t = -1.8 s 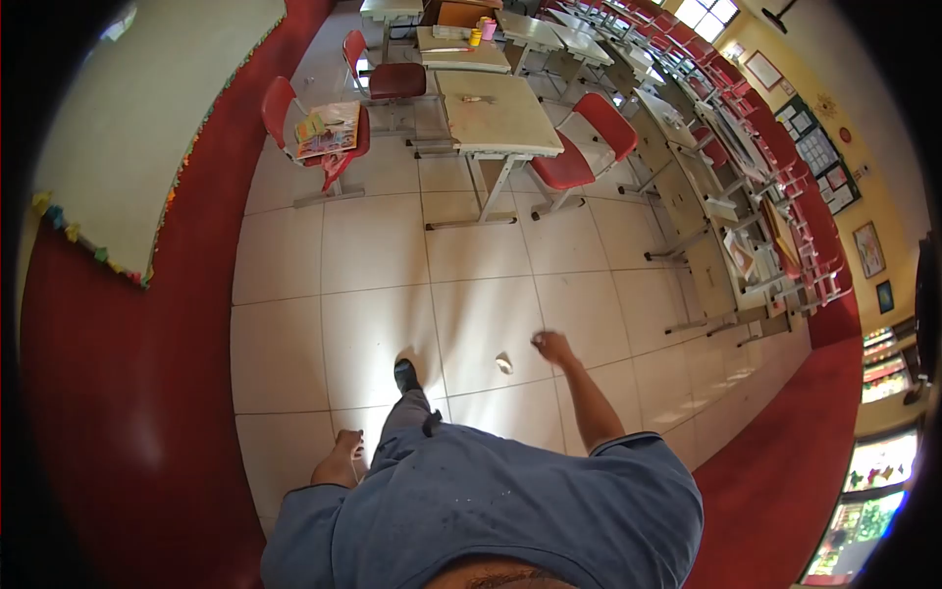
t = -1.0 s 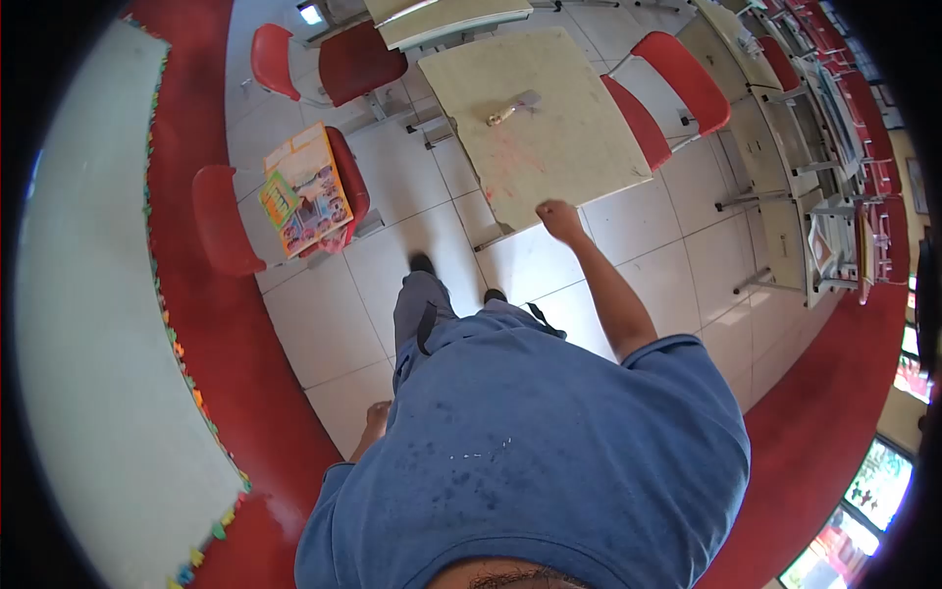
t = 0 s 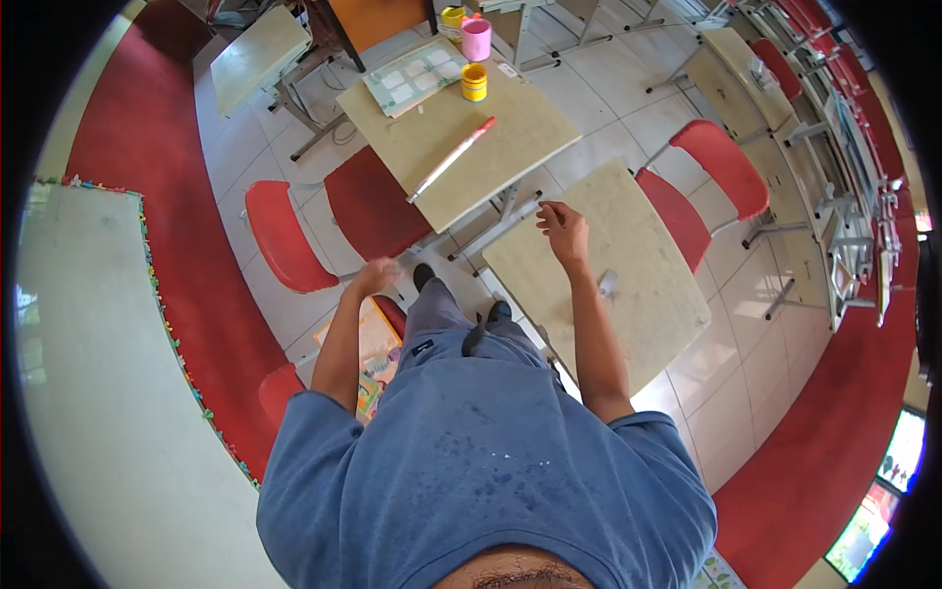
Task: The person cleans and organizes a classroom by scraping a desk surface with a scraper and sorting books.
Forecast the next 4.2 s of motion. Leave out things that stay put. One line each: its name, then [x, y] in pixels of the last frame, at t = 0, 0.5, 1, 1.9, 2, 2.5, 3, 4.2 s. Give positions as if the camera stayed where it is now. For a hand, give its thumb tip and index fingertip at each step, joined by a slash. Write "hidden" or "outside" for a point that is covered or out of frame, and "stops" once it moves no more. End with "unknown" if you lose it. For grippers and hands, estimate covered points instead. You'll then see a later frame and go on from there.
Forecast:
yellow cup with blue base: [474, 82] [474, 82] [474, 82] [473, 83] [470, 80] [477, 71] [470, 79] [608, 394]
pink cup with orange bow: [475, 40] [475, 40] [475, 40] [475, 40] [475, 40] [477, 38] [467, 44] [640, 336]
yellow cup with black trim: [453, 22] [453, 22] [453, 22] [453, 22] [453, 22] [458, 17] [438, 23] [611, 278]
left hand: [399, 274]/[396, 266] [383, 77]/[372, 69] [390, 84]/[378, 72] [379, 95]/[372, 89] [382, 87]/[375, 82] [445, 28]/[454, 13] [430, 28]/[433, 22] [614, 297]/[616, 282]
right hand: [549, 209]/[544, 207] [425, 114]/[427, 120] [413, 98]/[424, 109] [458, 82]/[466, 70] [459, 76]/[467, 61] [466, 48]/[475, 37] [459, 55]/[465, 49] [630, 372]/[637, 363]

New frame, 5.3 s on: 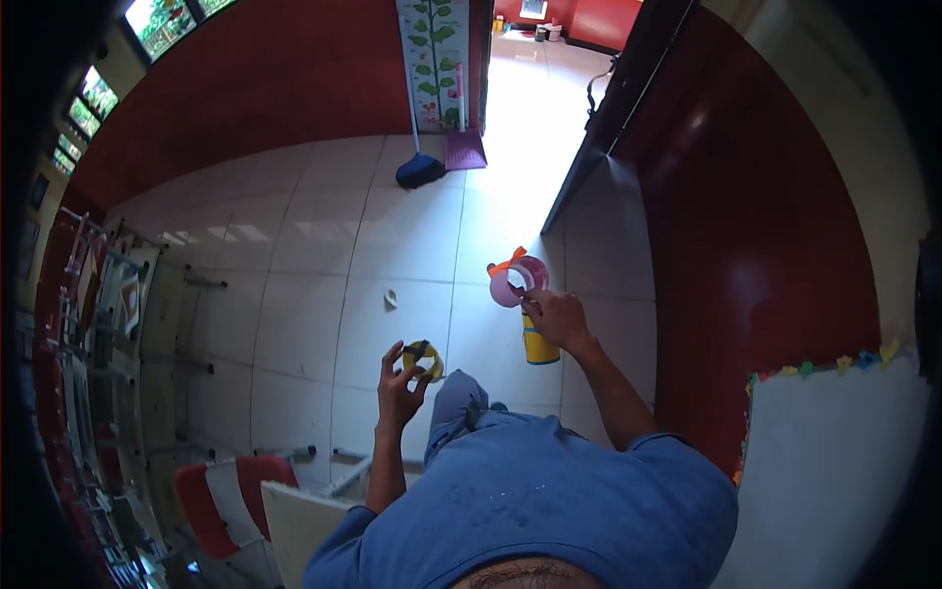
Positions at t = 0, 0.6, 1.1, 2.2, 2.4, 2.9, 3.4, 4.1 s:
yellow cup with blue base: [540, 337] [506, 89] [571, 40] outside outside outside [500, 6] [497, 12]
pink cup with orange bow: [518, 281] [493, 64] [579, 29] outside outside outside [494, 4] [493, 8]
yellow cup with black trim: [421, 361] [437, 75] [524, 24] outside outside outside outside [485, 8]
left hand: [429, 378]/[423, 371] [435, 109]/[433, 102] [514, 48]/[513, 44] outside outside outside [483, 11]/[483, 11] [484, 22]/[484, 20]
right hand: [526, 306]/[528, 301] [500, 90]/[503, 92] [576, 49]/[578, 54] outside outside outside [498, 16]/[499, 17] [498, 23]/[498, 22]

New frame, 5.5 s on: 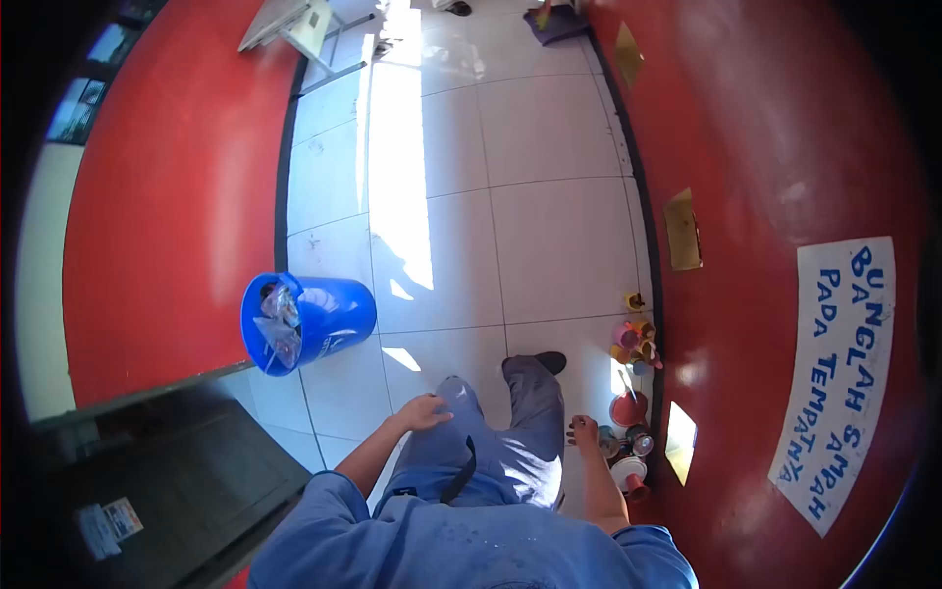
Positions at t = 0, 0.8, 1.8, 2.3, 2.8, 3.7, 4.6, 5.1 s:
small green booklet: hidden hidden hidden hidden [124, 406] [133, 411] [152, 403] [163, 405]
left hand: [450, 421]/[447, 406] [297, 540]/[301, 538] [174, 424]/[177, 422] [156, 402]/[160, 403] [156, 413]/[159, 413] [147, 441]/[151, 442] [129, 420]/[134, 423] [132, 413]/[133, 410]
right hand: [574, 418]/[570, 419] [354, 445]/[362, 441] [159, 368]/[165, 365] [128, 364]/[132, 365] [143, 347]/[143, 345] [126, 415]/[128, 411] [132, 425]/[132, 420] [135, 426]/[134, 420]

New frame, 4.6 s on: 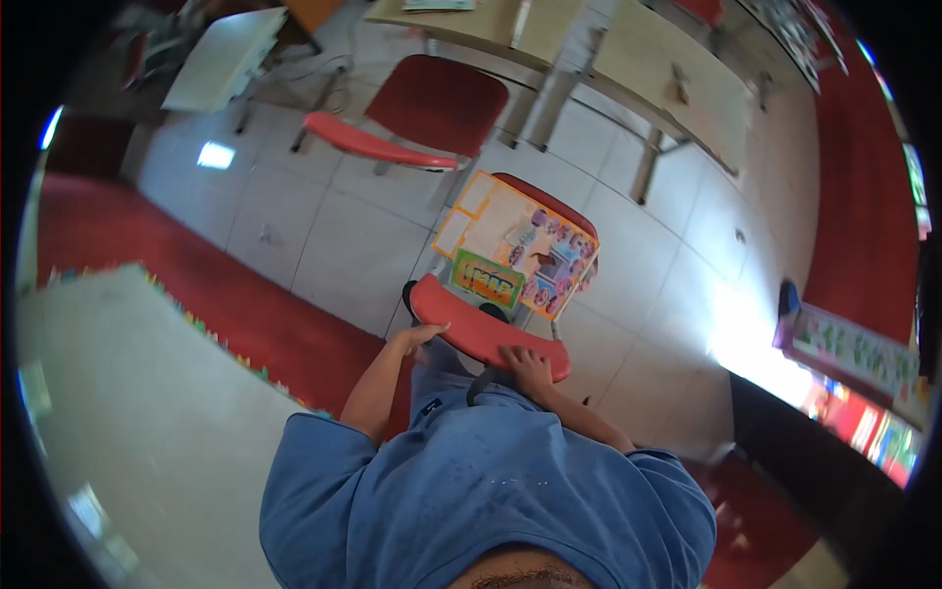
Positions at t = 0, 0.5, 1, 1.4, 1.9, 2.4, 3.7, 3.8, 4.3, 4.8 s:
red chair with metal frame: [499, 287] [502, 292] [508, 292] [511, 299] [519, 264] stops
orange illustrated poster: [517, 243] [515, 243] [521, 241] [525, 244] [529, 229] stops
small green booklet: [487, 278] [469, 285] [455, 290] [455, 290] [455, 290] hidden [473, 388] [507, 368] [543, 221] [538, 214]
left hand: [454, 330]/[440, 339] [433, 292]/[422, 275] [444, 301]/[431, 284] [449, 311]/[439, 296] [337, 284]/[343, 271] [345, 271]/[362, 256] [337, 241]/[352, 225] [327, 236]/[339, 224] [311, 231]/[315, 221] [287, 228]/[286, 227]
right hand: [517, 369]/[509, 344] [512, 371]/[513, 342] [524, 367]/[522, 341] [533, 367]/[536, 347] [424, 356]/[422, 356] [437, 311]/[434, 307] [463, 379]/[465, 384] [487, 359]/[494, 368] [535, 234]/[545, 226] [443, 139]/[450, 140]

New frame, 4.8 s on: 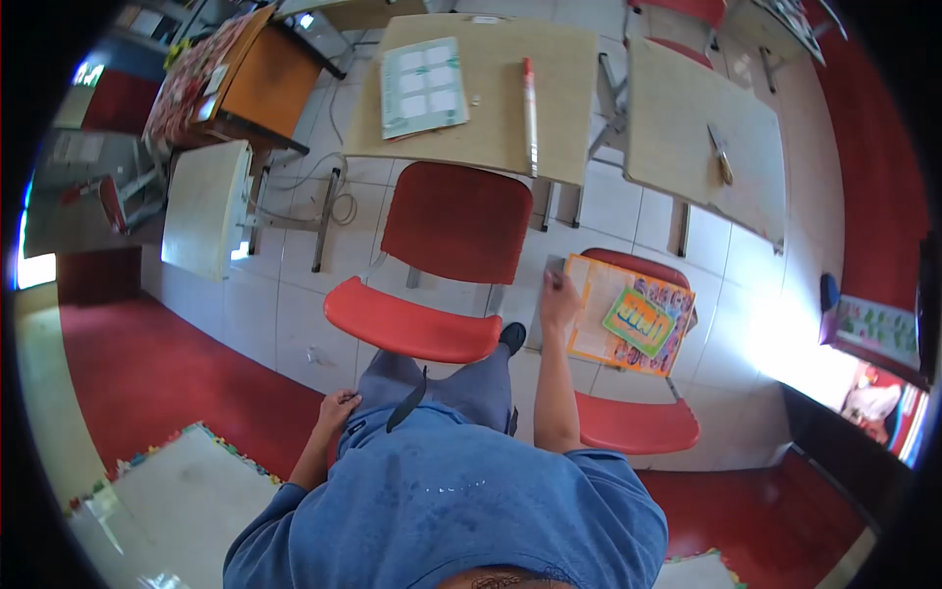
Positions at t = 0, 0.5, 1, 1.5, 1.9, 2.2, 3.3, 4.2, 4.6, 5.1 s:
stack of green and pink schedule posters: [424, 87] [408, 83] [399, 99] [390, 127] [269, 166] [210, 201] [208, 223] [200, 221] stops
white stick with red tip: [530, 116] [530, 116] [530, 116] [530, 116] [530, 116] [530, 116] [530, 116] [493, 113] [193, 201] [183, 237]
left hand: [359, 400]/[355, 394] [274, 236]/[271, 230] [374, 125]/[366, 115] [360, 136]/[363, 148] [244, 193]/[251, 201] [199, 228]/[206, 235] [193, 242]/[188, 253] [224, 257]/[222, 248] [203, 220]/[210, 221] [190, 255]/[189, 258]
right hand: [551, 274]/[557, 272] [423, 104]/[464, 97] [396, 143]/[436, 143] [406, 149]/[417, 152] [278, 182]/[294, 181] [220, 203]/[233, 203] [395, 159]/[405, 165] [474, 166]/[475, 170] [201, 247]/[207, 250] [247, 249]/[259, 248]

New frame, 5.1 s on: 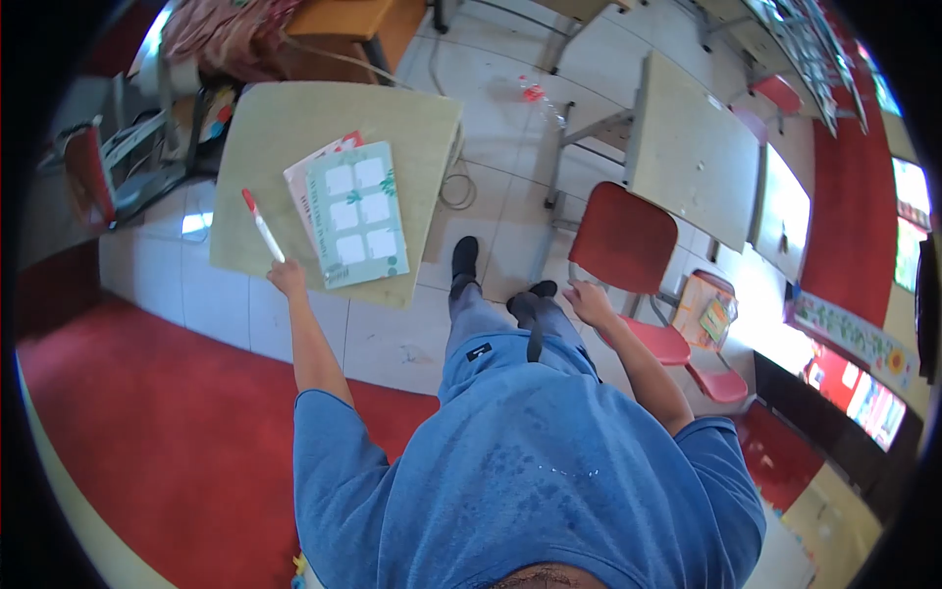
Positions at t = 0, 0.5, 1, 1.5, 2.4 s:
stack of green and pink schedule posters: [355, 214] [355, 214] [374, 228] [363, 203] [363, 203]
white stick with red tip: [265, 230] [292, 216] [290, 231] stops
left hand: [288, 258]/[282, 263] [309, 255]/[296, 248] [406, 217]/[383, 195] [648, 378]/[655, 365] [717, 401]/[715, 386]
right hand: [563, 289]/[568, 287] [584, 361]/[586, 361] [567, 432]/[573, 422] [551, 451]/[550, 449] [728, 434]/[726, 431]

